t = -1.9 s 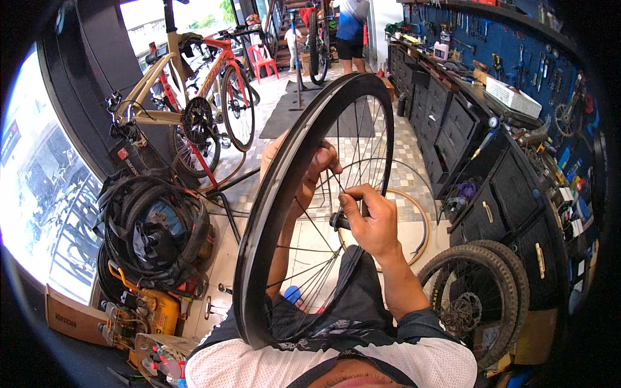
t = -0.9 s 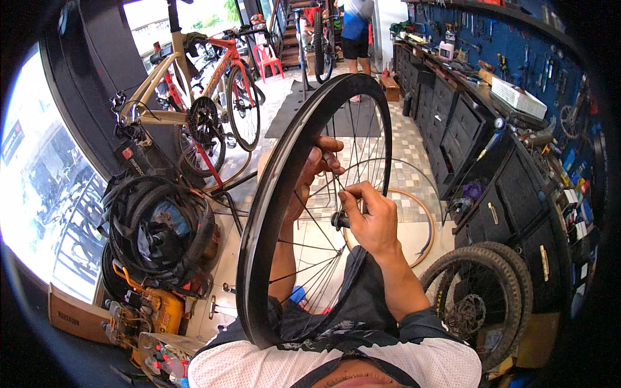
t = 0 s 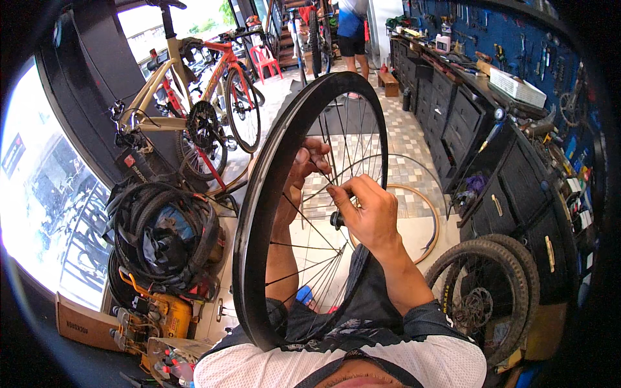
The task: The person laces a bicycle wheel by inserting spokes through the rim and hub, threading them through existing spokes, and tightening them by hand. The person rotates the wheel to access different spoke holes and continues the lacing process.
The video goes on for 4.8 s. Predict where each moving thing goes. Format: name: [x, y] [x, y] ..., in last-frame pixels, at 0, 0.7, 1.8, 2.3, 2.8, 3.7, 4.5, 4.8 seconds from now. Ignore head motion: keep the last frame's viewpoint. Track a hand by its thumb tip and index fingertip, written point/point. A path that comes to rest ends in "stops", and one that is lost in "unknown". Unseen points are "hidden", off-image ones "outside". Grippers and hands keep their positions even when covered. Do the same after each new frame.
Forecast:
thin black spoke: hidden hidden hidden hidden [327, 153] [330, 137] [331, 140] [345, 133]
left hand: [298, 153]/[314, 141] [302, 147]/[300, 141] [307, 153]/[307, 156] [301, 138]/[307, 141] [321, 139]/[330, 150] [326, 132]/[331, 148] [334, 137]/[335, 151] [343, 144]/[350, 157]
right hand: [330, 190]/[344, 195] [347, 180]/[357, 184] [332, 186]/[342, 183] [334, 173]/[348, 186] [334, 165]/[347, 170] [340, 98]/[343, 103] [329, 109]/[332, 109] [345, 106]/[345, 105]

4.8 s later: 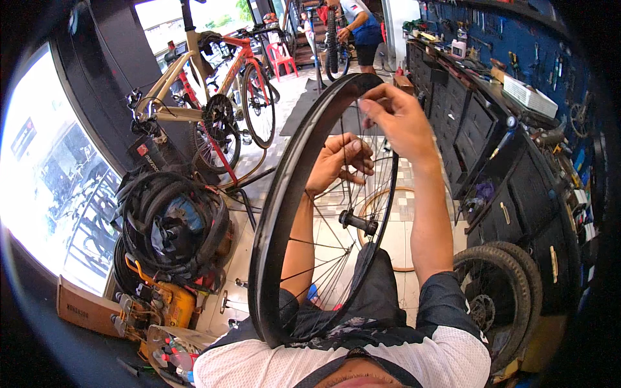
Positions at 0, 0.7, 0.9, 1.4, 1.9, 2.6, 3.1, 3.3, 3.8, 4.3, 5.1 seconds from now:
black bicycle wheel: [325, 209] [305, 208] [308, 207] [314, 208] [316, 208] [316, 207] [320, 205] [321, 205] [321, 206] stops
thin black spoke: [360, 131] [399, 223] [389, 223] [358, 212] [358, 214] [365, 172] [456, 148] [441, 169] [358, 168] [333, 168] [326, 165]
small green-handled tool: hidden hidden hidden hidden hidden [381, 205] [452, 175] [449, 181] hidden hidden hidden
left hand: [358, 141]/[364, 154] [332, 201]/[337, 197] [331, 202]/[336, 195] [327, 202]/[335, 203] [274, 185]/[280, 182] [345, 165]/[353, 168] [328, 145]/[323, 114] [319, 143]/[325, 112] [309, 133]/[325, 109] [302, 137]/[317, 108] [303, 141]/[321, 111]
right hand: [361, 104]/[361, 103] [448, 233]/[450, 235] [428, 237]/[430, 238] [386, 216]/[392, 209] [368, 216]/[369, 211] [376, 176]/[373, 168] [469, 144]/[473, 129] [450, 153]/[465, 136] [357, 183]/[363, 166] [335, 185]/[339, 170] [327, 177]/[332, 168]

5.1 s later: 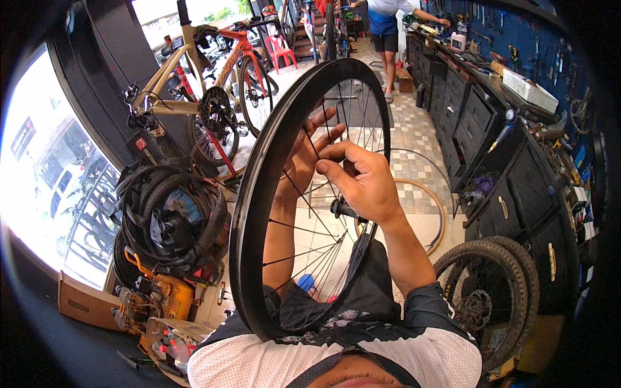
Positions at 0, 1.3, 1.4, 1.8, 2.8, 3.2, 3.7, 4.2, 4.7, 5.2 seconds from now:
thin black spoke: [316, 155] [343, 148] [341, 147] [344, 143] [342, 144] [341, 143] [341, 140] stops
left hand: [292, 131]/[313, 102] [301, 124]/[320, 105] [307, 121]/[323, 106] [306, 118]/[324, 104] [326, 91]/[338, 88] [321, 85]/[332, 85] [330, 97]/[340, 84] [337, 95]/[346, 90] [329, 95]/[345, 88] [331, 92]/[343, 89]
right hand: [316, 167]/[323, 158] [345, 138]/[345, 126] [342, 139]/[344, 127] [342, 145]/[342, 139] [345, 152]/[341, 152] [345, 151]/[340, 150] [348, 151]/[343, 151] [349, 152]/[345, 152] [343, 140]/[347, 139] [344, 139]/[350, 139]

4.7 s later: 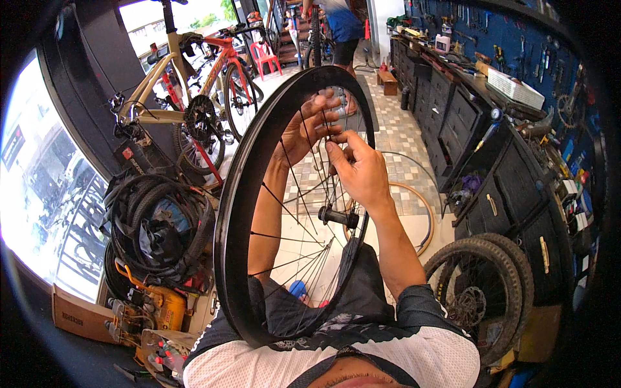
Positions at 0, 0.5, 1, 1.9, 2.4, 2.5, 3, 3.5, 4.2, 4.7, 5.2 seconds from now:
black bicycle wheel: [296, 206] [296, 204] [288, 205] [297, 203] [281, 203] [282, 203] [288, 200] [289, 198] [294, 201] stops
thin black spoke: [329, 145] [330, 144] [328, 161] [346, 169] [350, 216] [347, 217] [348, 218] [378, 225] [347, 176] [340, 169] [334, 162]
left hand: [314, 101]/[330, 94] [316, 98]/[328, 95] [294, 104]/[303, 106] [277, 167]/[300, 157] [312, 208]/[321, 193] [308, 203]/[308, 186] [293, 104]/[303, 96] [304, 90]/[315, 91] [309, 93]/[322, 91] [310, 91]/[325, 89] [317, 92]/[328, 92]
right hand: [329, 146]/[332, 144] [330, 145]/[335, 144] [330, 177]/[336, 168] [346, 175]/[351, 174] [355, 226]/[348, 214] [358, 226]/[348, 217] [362, 227]/[351, 215] [400, 234]/[399, 227] [354, 190]/[353, 181] [345, 188]/[345, 178] [330, 176]/[335, 174]

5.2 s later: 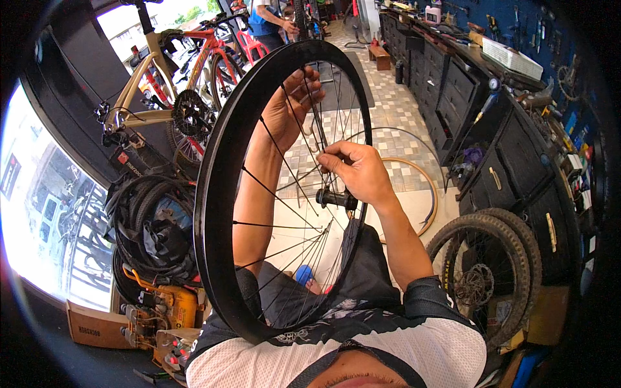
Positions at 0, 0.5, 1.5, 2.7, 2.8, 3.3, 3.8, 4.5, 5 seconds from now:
black bicycle wheel: [284, 190] [284, 190] [286, 190] [285, 191] [284, 192] [283, 190] [284, 193] [279, 195] [273, 195]
thin black spoke: [322, 145] [317, 142] [304, 135] [300, 137] [299, 139] hidden hidden hidden hidden
thin black spoke: hidden hidden hidden hidden hidden hidden [316, 128] [314, 116] [354, 130]
small green-handled tool: hidden hidden hidden hidden hidden hidden [356, 139] [340, 121] [396, 144]
left hand: [294, 74]/[307, 72] [291, 74]/[309, 70] [270, 101]/[291, 80] [264, 106]/[287, 85] [265, 102]/[287, 86] [246, 118]/[271, 99] [310, 103]/[309, 83] [307, 115]/[321, 106] [302, 154]/[307, 151]
right hand: [318, 160]/[324, 157] [320, 147]/[321, 144] [305, 141]/[309, 134] [305, 145]/[308, 137] [304, 148]/[307, 141] [299, 149]/[302, 141] [344, 93]/[343, 98] [314, 80]/[319, 80] [385, 96]/[382, 99]

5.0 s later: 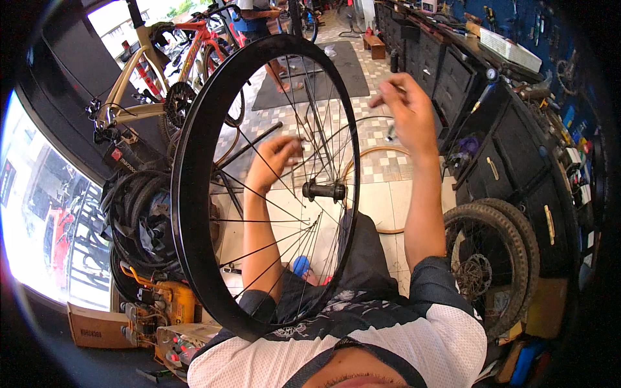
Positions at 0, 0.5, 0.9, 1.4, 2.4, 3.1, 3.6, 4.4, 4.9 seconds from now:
black bicycle wheel: [267, 186] [267, 184] [270, 181] [267, 184] [271, 188] [280, 186] stops
thin black spoke: [349, 118] [358, 182] [343, 178] [320, 185] [324, 174] [348, 173] [376, 145] [295, 128] [297, 127]
small green-handled tool: [392, 132] hidden hidden hidden hidden [360, 204] [371, 188] hidden hidden
left hand: [296, 144]/[301, 141] [287, 169]/[303, 165] [292, 174]/[306, 168] [295, 177]/[303, 177] [307, 172]/[308, 171] [254, 110]/[274, 85] [256, 95]/[274, 87] [257, 95]/[277, 85] [259, 95]/[279, 84]
right hand: [381, 83]/[378, 86] [386, 185]/[386, 180] [365, 184]/[367, 178] [335, 189]/[346, 178] [338, 182]/[330, 170] [354, 165]/[347, 171] [365, 152]/[363, 151] [298, 146]/[300, 133] [304, 144]/[305, 131]

